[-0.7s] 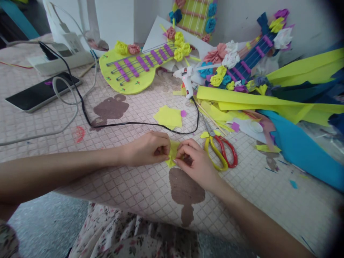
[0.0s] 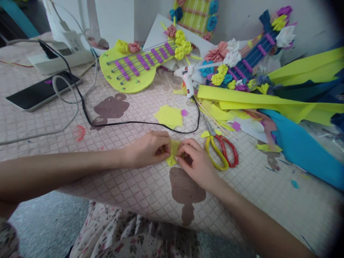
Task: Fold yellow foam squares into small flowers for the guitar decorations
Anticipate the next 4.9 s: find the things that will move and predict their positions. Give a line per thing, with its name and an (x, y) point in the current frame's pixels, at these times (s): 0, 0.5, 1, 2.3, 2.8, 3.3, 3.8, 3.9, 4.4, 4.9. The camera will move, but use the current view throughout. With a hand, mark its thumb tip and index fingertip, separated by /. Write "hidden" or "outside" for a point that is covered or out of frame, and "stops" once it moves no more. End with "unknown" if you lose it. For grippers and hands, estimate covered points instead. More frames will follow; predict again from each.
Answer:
left hand: (165, 153)/(166, 155) (166, 153)/(166, 155) (166, 153)/(166, 155) (169, 156)/(169, 155) (168, 165)/(170, 153) (168, 155)/(168, 155) (164, 145)/(168, 147) (166, 146)/(169, 147) (174, 160)/(175, 162) (170, 162)/(175, 158)
right hand: (180, 157)/(179, 159) (180, 158)/(179, 159) (179, 157)/(179, 159) (178, 160)/(177, 158) (175, 166)/(176, 157) (176, 159)/(176, 158) (173, 161)/(176, 157) (173, 161)/(176, 157) (180, 161)/(179, 154) (191, 152)/(186, 150)

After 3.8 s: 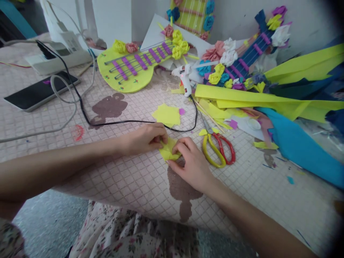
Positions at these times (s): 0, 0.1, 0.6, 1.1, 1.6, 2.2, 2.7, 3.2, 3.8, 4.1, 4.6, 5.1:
yellow foam square: (169, 150) (169, 150) (176, 148) (176, 149) (171, 152) (178, 145) (174, 157) (169, 162) (171, 157) (172, 153) (167, 150) (169, 147)
thin wooden stick: (162, 141) (163, 138) hidden hidden hidden hidden (169, 145) (167, 145) (165, 137) (163, 137) (162, 134) (181, 153)
left hand: (161, 143)/(165, 145) (164, 144)/(166, 145) (171, 158)/(173, 160) (168, 160)/(173, 156) (165, 146)/(165, 140) (175, 147)/(176, 139) (170, 153)/(163, 153) (171, 149)/(165, 151) (172, 145)/(170, 145) (169, 149)/(169, 143) (168, 143)/(169, 139) (163, 160)/(168, 145)
right hand: (171, 159)/(174, 155) (171, 159)/(174, 155) (177, 159)/(177, 152) (189, 150)/(184, 148) (185, 148)/(182, 141) (183, 144)/(187, 145) (180, 148)/(183, 138) (177, 151)/(177, 143) (180, 147)/(180, 142) (182, 145)/(183, 140) (185, 156)/(175, 147) (182, 154)/(179, 156)

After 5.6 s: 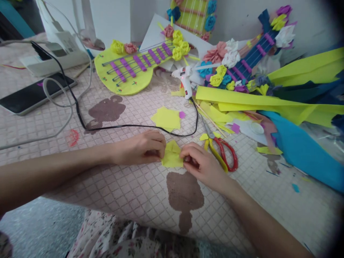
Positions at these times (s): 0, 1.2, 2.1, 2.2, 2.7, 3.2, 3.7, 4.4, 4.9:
left hand: (161, 157)/(160, 161) (165, 153)/(165, 157) (165, 153)/(163, 155) (165, 153)/(163, 155) (166, 153)/(167, 154) (167, 155)/(169, 156) (170, 166)/(169, 154) (165, 153)/(168, 153) (165, 152)/(165, 154)
right hand: (185, 162)/(181, 162) (179, 159)/(179, 161) (178, 157)/(178, 159) (178, 157)/(178, 159) (179, 158)/(177, 158) (178, 159)/(175, 160) (174, 162)/(175, 158) (179, 158)/(179, 159) (179, 157)/(179, 159)

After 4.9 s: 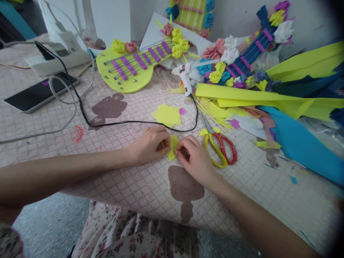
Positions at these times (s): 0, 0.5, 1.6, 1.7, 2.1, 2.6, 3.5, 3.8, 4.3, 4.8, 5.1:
right hand: (180, 151)/(179, 153) (179, 151)/(179, 152) (178, 152)/(177, 153) (178, 152)/(177, 152) (174, 156)/(176, 152) (180, 151)/(178, 149) (179, 149)/(179, 151) stops

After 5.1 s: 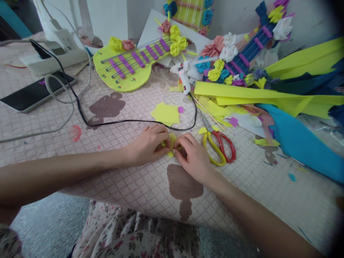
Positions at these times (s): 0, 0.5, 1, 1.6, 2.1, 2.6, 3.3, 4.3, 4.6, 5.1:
yellow foam square: (171, 145) (171, 146) (171, 144) (173, 145) (172, 145) (171, 146) (169, 149) (170, 151) stops
left hand: (167, 148)/(169, 148) (169, 158)/(169, 147) (168, 150)/(168, 148) (168, 148)/(170, 150) (165, 137)/(166, 136) (168, 138)/(166, 137) (167, 142)/(167, 138) (168, 143)/(168, 141) (168, 144)/(169, 143) (172, 144)/(171, 141)
right hand: (176, 150)/(175, 150) (174, 153)/(175, 150) (173, 151)/(175, 150) (180, 148)/(178, 146) (187, 142)/(181, 140) (181, 144)/(178, 141) (179, 145)/(177, 140) (178, 146)/(176, 140) (178, 147)/(177, 141) (179, 146)/(179, 146)

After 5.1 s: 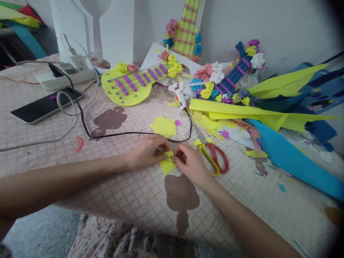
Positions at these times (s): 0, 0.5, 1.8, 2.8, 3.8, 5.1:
yellow foam square: (168, 163) (170, 153) (167, 152) stops
thin wooden stick: (172, 156) (172, 144) (171, 159) hidden hidden hidden
left hand: (169, 155)/(168, 152) (168, 158)/(171, 150) (164, 155)/(165, 146) (165, 155)/(161, 157) (164, 154)/(164, 155) (165, 156)/(164, 153)
right hand: (176, 157)/(176, 157) (177, 152)/(179, 148) (176, 159)/(174, 161) (176, 157)/(175, 160) (175, 157)/(175, 158) (176, 156)/(173, 154)

